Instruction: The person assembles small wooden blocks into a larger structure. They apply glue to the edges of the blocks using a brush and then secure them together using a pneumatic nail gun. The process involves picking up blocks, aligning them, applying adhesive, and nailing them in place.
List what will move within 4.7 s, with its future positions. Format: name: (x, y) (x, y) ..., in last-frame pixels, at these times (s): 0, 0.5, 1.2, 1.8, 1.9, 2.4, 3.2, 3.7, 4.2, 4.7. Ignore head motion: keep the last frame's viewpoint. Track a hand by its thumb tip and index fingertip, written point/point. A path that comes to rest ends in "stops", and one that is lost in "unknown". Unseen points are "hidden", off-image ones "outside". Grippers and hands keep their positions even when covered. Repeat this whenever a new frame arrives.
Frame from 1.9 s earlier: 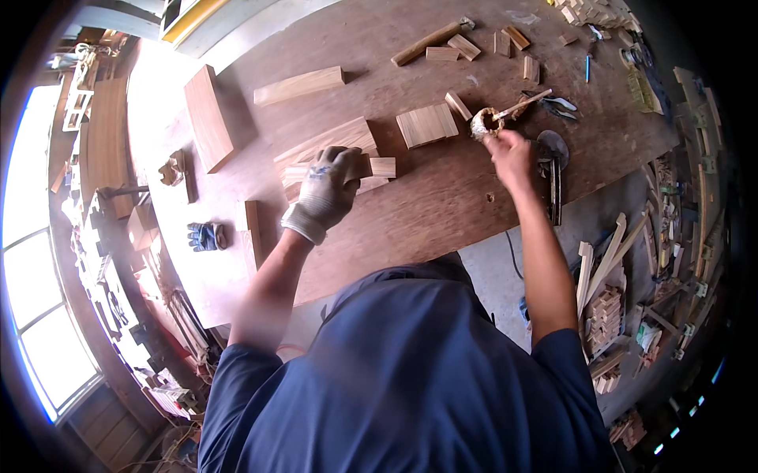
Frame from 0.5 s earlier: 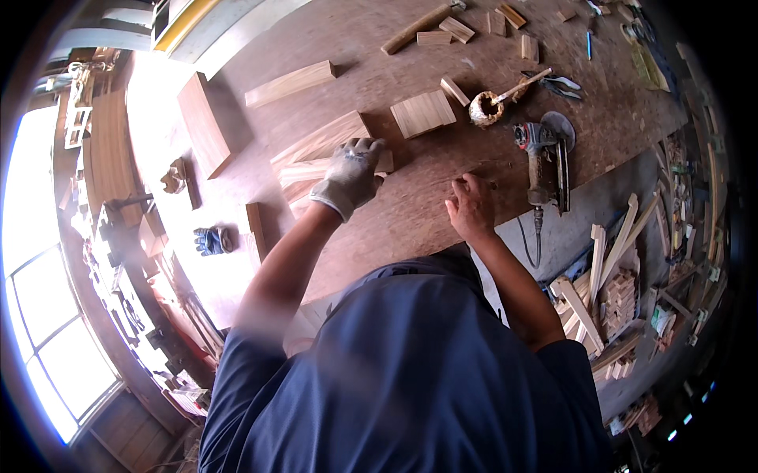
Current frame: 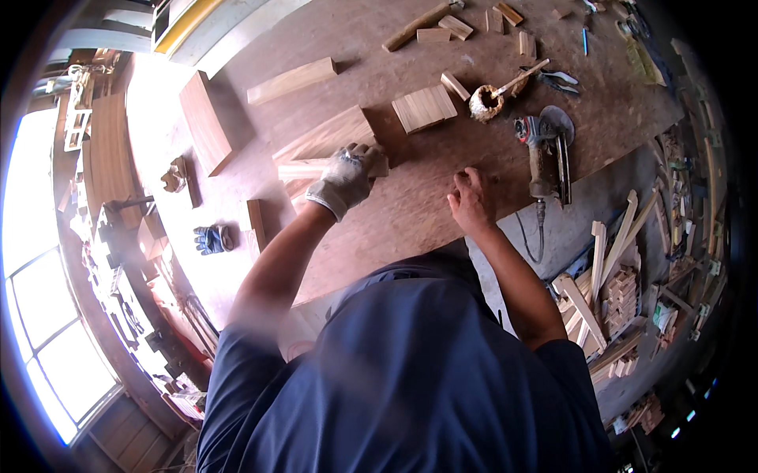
grey pneumatic nail gun: (542, 153) (542, 153) (542, 153) (542, 153) (542, 153) (542, 153) (543, 145) (533, 148) (452, 164) (434, 167)
right hand: (452, 198)/(457, 179) (409, 184)/(417, 174) (382, 169)/(390, 170) (381, 169)/(391, 171) (381, 171)/(391, 172) (382, 169)/(393, 171) (523, 151)/(546, 134) (525, 168)/(537, 156) (442, 189)/(446, 170) (433, 191)/(436, 174)

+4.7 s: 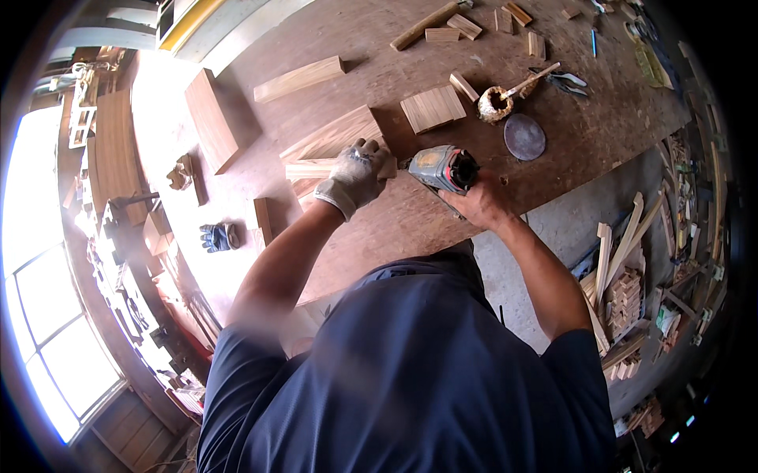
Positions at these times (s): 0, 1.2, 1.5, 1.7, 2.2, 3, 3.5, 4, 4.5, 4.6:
grey pneumatic nail gun: (447, 174) (447, 176) (451, 178) (455, 178) (456, 127) (337, 128) (320, 142) (315, 148) (311, 152) (309, 152)
long wooden slat: (339, 169) (338, 169) (338, 169) (339, 169) (343, 163) (356, 157) (353, 159) (348, 161) stops
small wooden block: (386, 167) (386, 167) (386, 167) (386, 167) (398, 153) (393, 156) (389, 158) (382, 160) stops
left hand: (382, 176)/(387, 156) (382, 174)/(389, 156) (382, 175)/(388, 157) (383, 178)/(388, 156) (401, 165)/(401, 154) (426, 161)/(426, 143) (404, 131)/(397, 109) (402, 131)/(396, 110) stops
right hand: (442, 193)/(445, 175) (440, 196)/(443, 175) (444, 198)/(447, 178) (448, 197)/(452, 174) (457, 149)/(458, 131) (355, 142)/(375, 132) (345, 145)/(361, 130) (341, 145)/(354, 130) (338, 149)/(349, 132) (337, 149)/(347, 133)

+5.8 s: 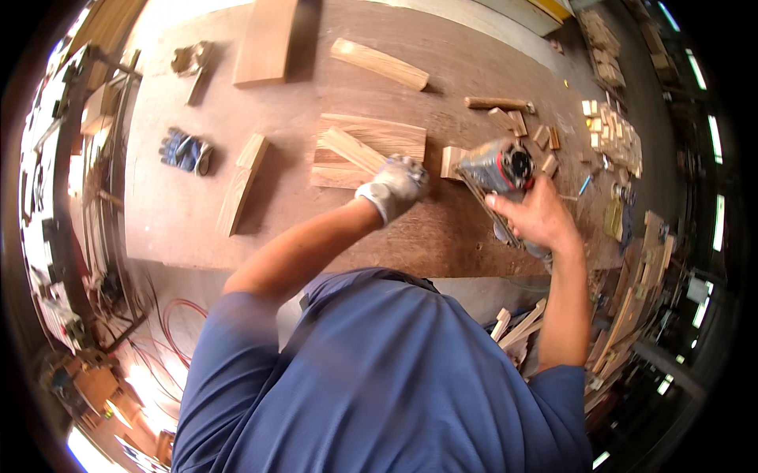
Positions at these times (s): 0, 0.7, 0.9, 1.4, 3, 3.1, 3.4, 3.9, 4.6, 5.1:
grey pneumatic nail gun: (499, 177) (538, 245) (526, 241) (524, 250) stops
long wooden slat: (367, 158) (370, 162) (370, 163) (370, 161) (239, 186) stops
small wooden block: hidden (411, 185) (410, 188) (410, 185) (254, 154) (255, 152) stops
long wooden slat: (349, 177) (349, 177) (349, 177) (349, 177) (349, 177) (349, 177) (349, 177) (366, 186) (380, 151) (374, 162)
left hand: (415, 186)/(418, 178) (387, 178)/(405, 164) (383, 181)/(405, 166) (385, 184)/(394, 168) (248, 184)/(217, 156) (246, 181)/(215, 153) (303, 174)/(285, 157) (321, 175)/(312, 179) (385, 147)/(378, 109) (397, 169)/(385, 133)
right hand: (490, 200)/(504, 193) (518, 253)/(530, 251) (506, 251)/(521, 245) (459, 255)/(477, 240) (446, 261)/(461, 244) (446, 261)/(461, 245) (426, 236)/(439, 219) (402, 215)/(416, 199) (432, 202)/(442, 195) (476, 176)/(483, 170)

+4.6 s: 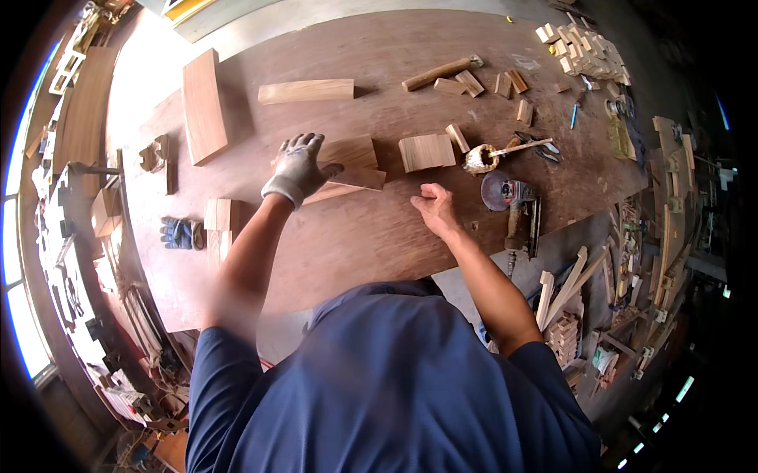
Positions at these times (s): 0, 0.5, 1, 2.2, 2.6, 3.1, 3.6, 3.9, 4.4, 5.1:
long wooden glue brush: (521, 147) (521, 147) (521, 147) (521, 147) (521, 156) (534, 169) (532, 177) (540, 184) (528, 190) (527, 197)
long wooden slat: (334, 173) (332, 185) (333, 197) stops
small wooden block: (457, 138) (455, 137) (445, 136) (442, 177) (436, 177) (438, 178) (439, 176) (454, 168) (465, 175) (461, 173)
left hand: (337, 168)/(318, 135) (356, 183)/(336, 153) (365, 181)/(349, 154) (440, 188)/(435, 174) (422, 169)/(435, 172) (420, 165)/(438, 172) (422, 164)/(439, 169) (441, 159)/(454, 163) (450, 163)/(467, 171) (445, 164)/(462, 169)
right hand: (411, 199)/(421, 187) (447, 155)/(453, 145) (455, 152)/(457, 147) (499, 142)/(499, 147) (506, 149)/(503, 155) (539, 159)/(524, 163) (546, 171)/(529, 173) (562, 185)/(545, 185) (546, 186)/(525, 186) (541, 191)/(522, 192)

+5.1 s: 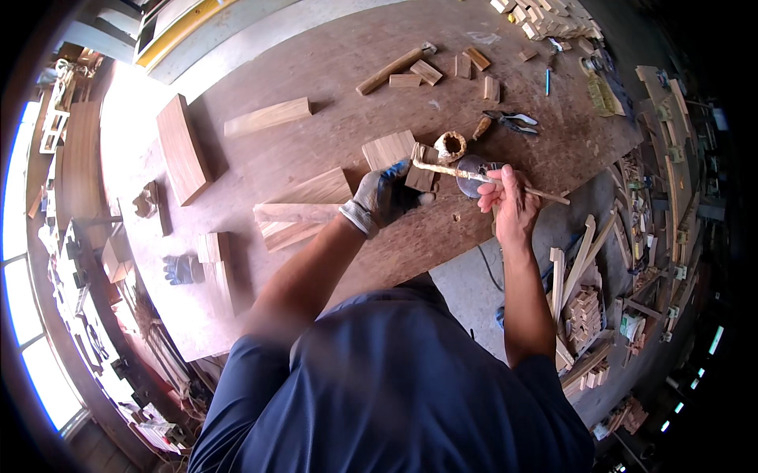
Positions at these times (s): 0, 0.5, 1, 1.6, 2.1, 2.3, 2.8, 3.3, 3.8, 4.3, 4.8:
long wooden glue brush: (489, 180) (489, 183) (498, 176) (502, 177) (497, 194) (492, 182) (477, 186) (481, 199) (488, 200) (464, 216) (465, 218)
small wooden block: (422, 168) (420, 168) (416, 169) (413, 167) (410, 164) (411, 166) (411, 163) (405, 158) (401, 156) stops
left hand: (406, 161)/(427, 163) (404, 163)/(424, 162) (397, 160)/(423, 163) (395, 157)/(422, 157) (391, 155)/(416, 153) (391, 156)/(417, 155) (390, 155)/(416, 153) (387, 150)/(411, 149) (382, 148)/(409, 148) stops
right hand: (509, 169)/(491, 175) (510, 173)/(490, 178) (520, 167)/(501, 171) (517, 174)/(504, 171) (508, 187)/(494, 187) (501, 181)/(488, 180) (485, 184)/(473, 183) (490, 200)/(479, 196) (491, 202)/(485, 194) (468, 221)/(458, 212) (470, 217)/(459, 207)

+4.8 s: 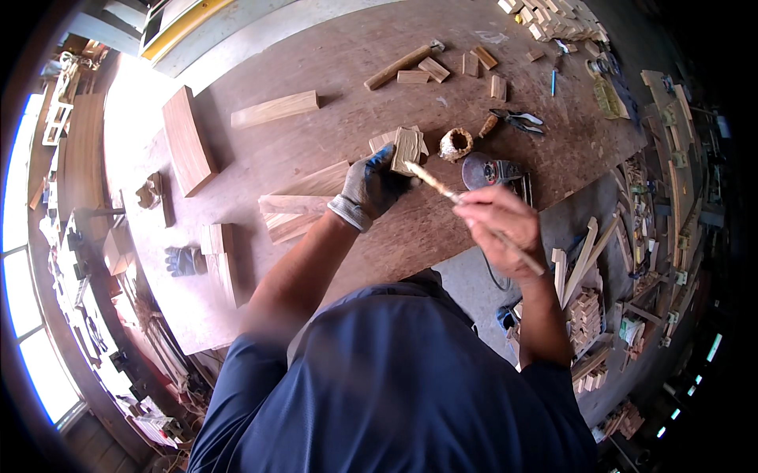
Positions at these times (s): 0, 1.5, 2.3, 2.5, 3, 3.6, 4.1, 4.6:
grey pneumatic nail gun: (507, 177) (507, 177) (507, 177) (507, 177) (507, 177) (506, 186) (503, 198) (451, 207)
long wooden glue brush: (474, 212) (494, 125) stops
small wooden block: (406, 151) (351, 205) (353, 204) (353, 204) (361, 203) (355, 198) (356, 206) (356, 205)
left hand: (388, 143)/(413, 142) (342, 219)/(355, 196) (349, 220)/(359, 192) (374, 252)/(381, 219) (369, 224)/(374, 198) (358, 211)/(363, 198) (352, 222)/(357, 195) (350, 217)/(357, 197)
right hand: (478, 212)/(468, 201) (426, 240)/(435, 215) (426, 241)/(435, 216) (428, 241)/(435, 215) (474, 214)/(479, 210) (498, 201)/(519, 182) (484, 241)/(487, 230) (422, 237)/(423, 223)

